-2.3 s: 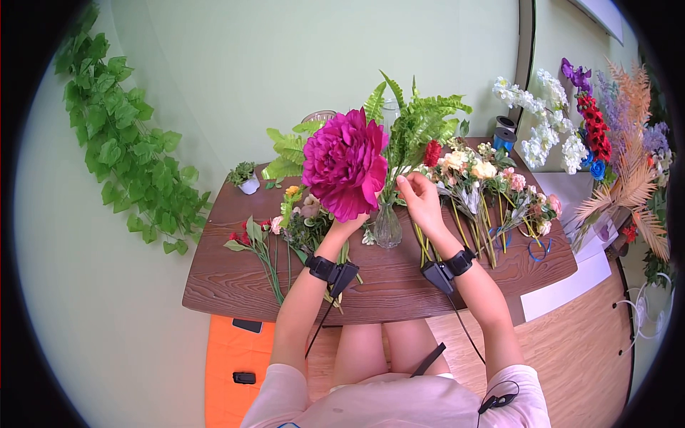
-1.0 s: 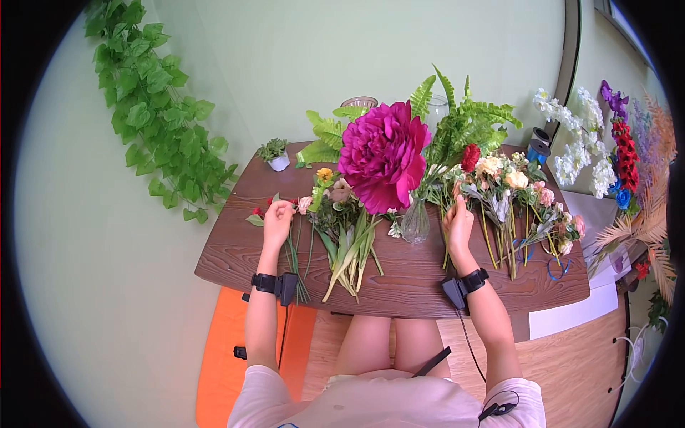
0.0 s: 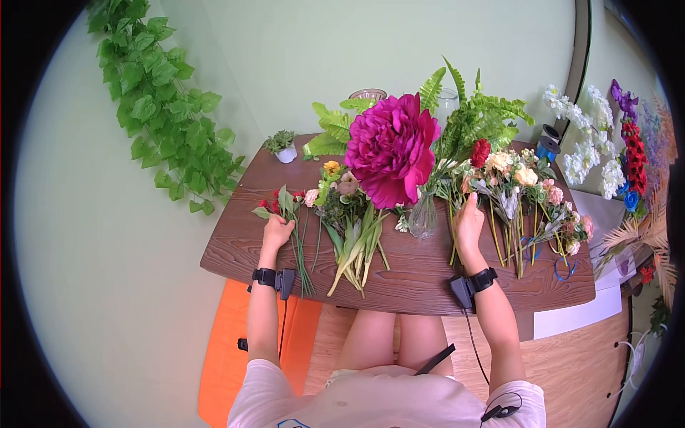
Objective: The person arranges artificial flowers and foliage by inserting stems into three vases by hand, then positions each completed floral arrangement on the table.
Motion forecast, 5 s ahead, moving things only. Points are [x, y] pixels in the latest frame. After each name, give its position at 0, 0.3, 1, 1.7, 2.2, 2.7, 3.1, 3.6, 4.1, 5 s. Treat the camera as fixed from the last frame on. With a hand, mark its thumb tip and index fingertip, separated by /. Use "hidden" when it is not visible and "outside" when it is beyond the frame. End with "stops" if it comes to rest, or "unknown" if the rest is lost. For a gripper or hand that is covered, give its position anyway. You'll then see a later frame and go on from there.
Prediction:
small red flower stem: [274, 208] [274, 208] [284, 177] [496, 217] [530, 170] [574, 137] [496, 122] [481, 98] [527, 87] [489, 116]
left hand: [292, 221]/[280, 221] [291, 221]/[282, 223] [308, 213]/[302, 213] [444, 244]/[438, 239] [431, 207]/[427, 211] [425, 180]/[415, 183] stops
right hand: [475, 193]/[466, 220] [467, 195]/[465, 220] [472, 192]/[475, 218] [470, 220]/[460, 218] [491, 201]/[480, 190] [522, 159]/[513, 145] [475, 151]/[470, 140] [467, 138]/[465, 131] [487, 127]/[478, 117] [465, 157]/[462, 147]

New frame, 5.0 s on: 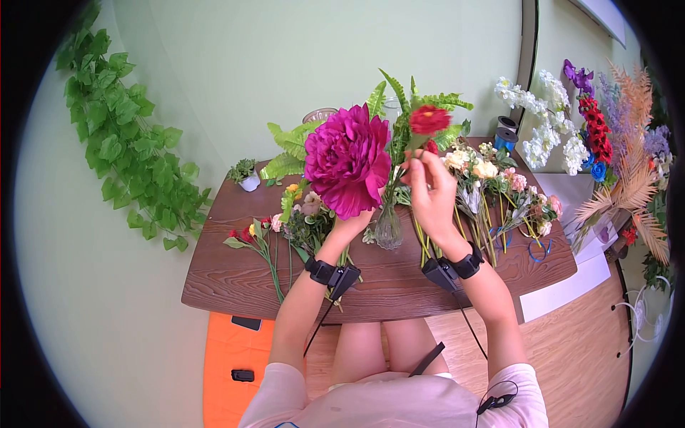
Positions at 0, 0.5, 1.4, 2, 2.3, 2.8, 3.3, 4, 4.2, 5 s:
small red flower stem: [430, 148] [430, 148] [430, 148] [430, 148] [423, 143] [424, 119] [423, 91] [423, 92] [438, 122] [443, 160]
small red flower stem: [429, 121] [496, 115] [420, 121] [399, 151] [399, 147] [394, 123] [388, 96] [388, 100] [408, 124] [407, 149]
left hand: [381, 192]/[374, 191] [380, 193]/[373, 194] [379, 194]/[375, 197] [378, 197]/[376, 198] [375, 198]/[372, 198] [375, 207]/[373, 190] [373, 204]/[374, 189] [376, 204]/[373, 196] [378, 200]/[373, 195] [366, 201]/[366, 191]
right hand: [414, 163]/[410, 154] [448, 150]/[444, 140] [410, 161]/[408, 152] [397, 185]/[399, 178] [398, 183]/[399, 177] [399, 165]/[399, 159] [400, 137]/[401, 131] [400, 139]/[402, 135] [406, 159]/[408, 154] [405, 186]/[408, 182]

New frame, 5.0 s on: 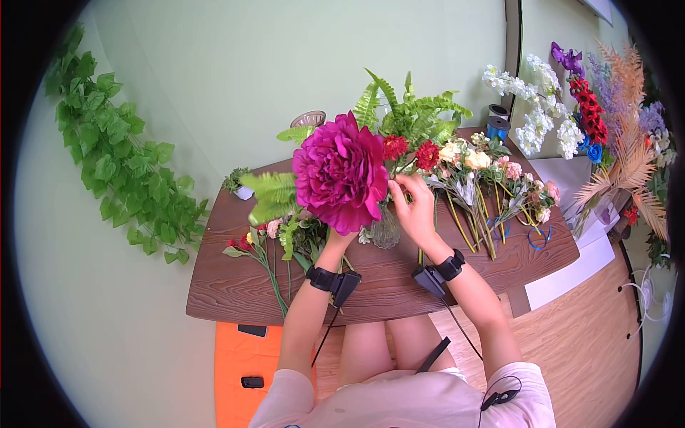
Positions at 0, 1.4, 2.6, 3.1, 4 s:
small red flower stem: [427, 155] [406, 172] [424, 153] [416, 154] [416, 154]
small red flower stem: [394, 147] [377, 139] stops
left hand: [359, 202]/[358, 191] [363, 200]/[358, 201] [374, 197]/[366, 193] [370, 202]/[364, 201] [271, 261]/[257, 259]
right hand: [393, 184]/[396, 180] [376, 204]/[384, 196] [392, 184]/[390, 185] [381, 201]/[387, 193] [373, 209]/[380, 196]

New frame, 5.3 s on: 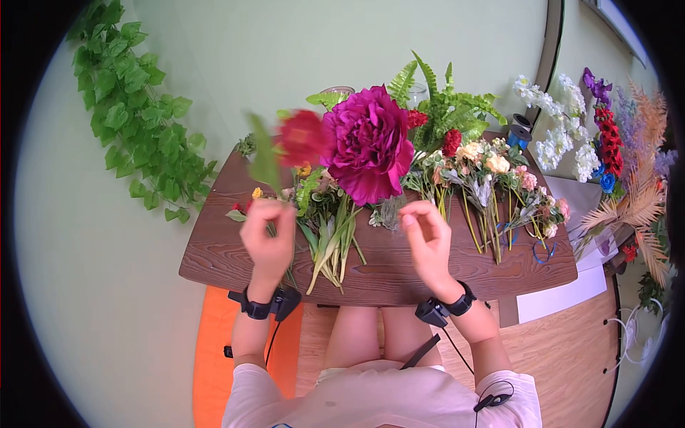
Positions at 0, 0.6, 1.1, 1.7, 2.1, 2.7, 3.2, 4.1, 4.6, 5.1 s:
small red flower stem: [301, 139] [546, 221] [562, 129] [551, 113] [546, 136] [476, 120] [447, 143] [442, 138] stops
left hand: [292, 208]/[283, 212] [407, 231]/[404, 224] [386, 180]/[384, 165] [385, 177]/[379, 171] [386, 181]/[383, 162] [383, 180]/[382, 161] [380, 184]/[382, 168] [389, 183]/[383, 167] [370, 192]/[368, 176] [274, 218]/[267, 218]
right hand: [405, 219]/[403, 212] [465, 219]/[456, 213] [488, 154]/[485, 152] [476, 139]/[477, 148] [464, 142]/[466, 152] [420, 155]/[430, 161] [408, 175]/[417, 177] [434, 154]/[429, 162] [430, 180]/[433, 179] [405, 229]/[402, 228]

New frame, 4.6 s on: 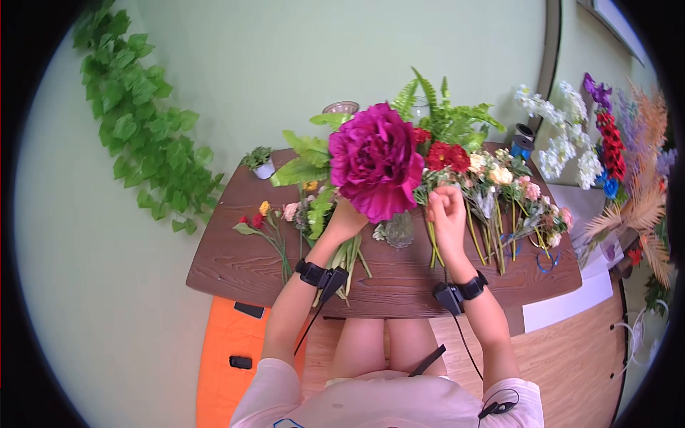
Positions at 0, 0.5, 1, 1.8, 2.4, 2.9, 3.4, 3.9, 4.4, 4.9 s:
small red flower stem: [258, 220] [256, 220] [272, 193] [471, 281] [517, 216] [556, 182] [486, 171] [451, 159] [434, 161] [441, 157]
left hand: [375, 207]/[373, 191] [281, 232]/[274, 231] [272, 232]/[267, 234] [401, 281]/[399, 273] [418, 244]/[417, 239] [383, 201]/[386, 178] [392, 187]/[392, 160] [382, 198]/[383, 178] [385, 203]/[390, 181] [391, 205]/[388, 181]
right hand: [433, 195]/[436, 194] [410, 242]/[407, 242] [398, 253]/[395, 255] [415, 278]/[411, 258] [462, 235]/[455, 230] [488, 184]/[485, 172] [450, 181]/[445, 174] [426, 187]/[427, 181] [414, 192]/[416, 187] [418, 189]/[421, 183]

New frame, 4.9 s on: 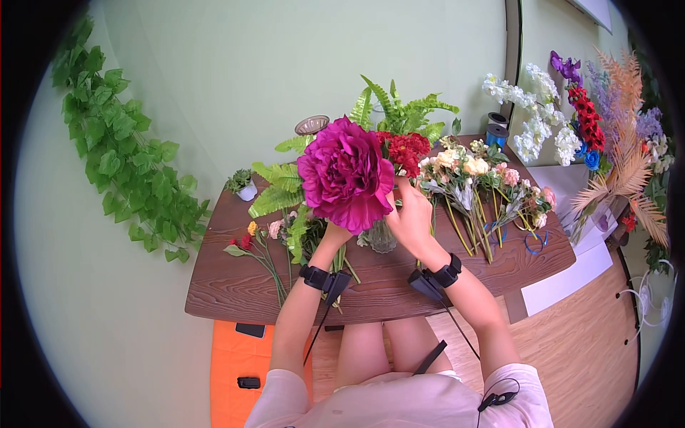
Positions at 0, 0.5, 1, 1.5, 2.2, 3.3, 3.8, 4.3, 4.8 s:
small red flower stem: [404, 157] [395, 162] stops
yellow flower stem: hidden hidden hidden hidden [200, 167] [547, 181] [508, 147] [491, 111] [438, 138]
left hand: [368, 210]/[362, 187] [367, 213]/[363, 191] [287, 233]/[286, 229] [293, 251]/[287, 255] [267, 251]/[269, 252] [381, 208]/[367, 198] [374, 213]/[366, 188] [370, 215]/[368, 195] [364, 213]/[370, 202]
right hand: [389, 192]/[391, 185] [385, 200]/[391, 189] [404, 223]/[406, 214] [388, 252]/[387, 252] [380, 274]/[372, 268] [478, 176]/[465, 168] [443, 159]/[432, 159] [439, 143]/[429, 147] [404, 173]/[401, 179]

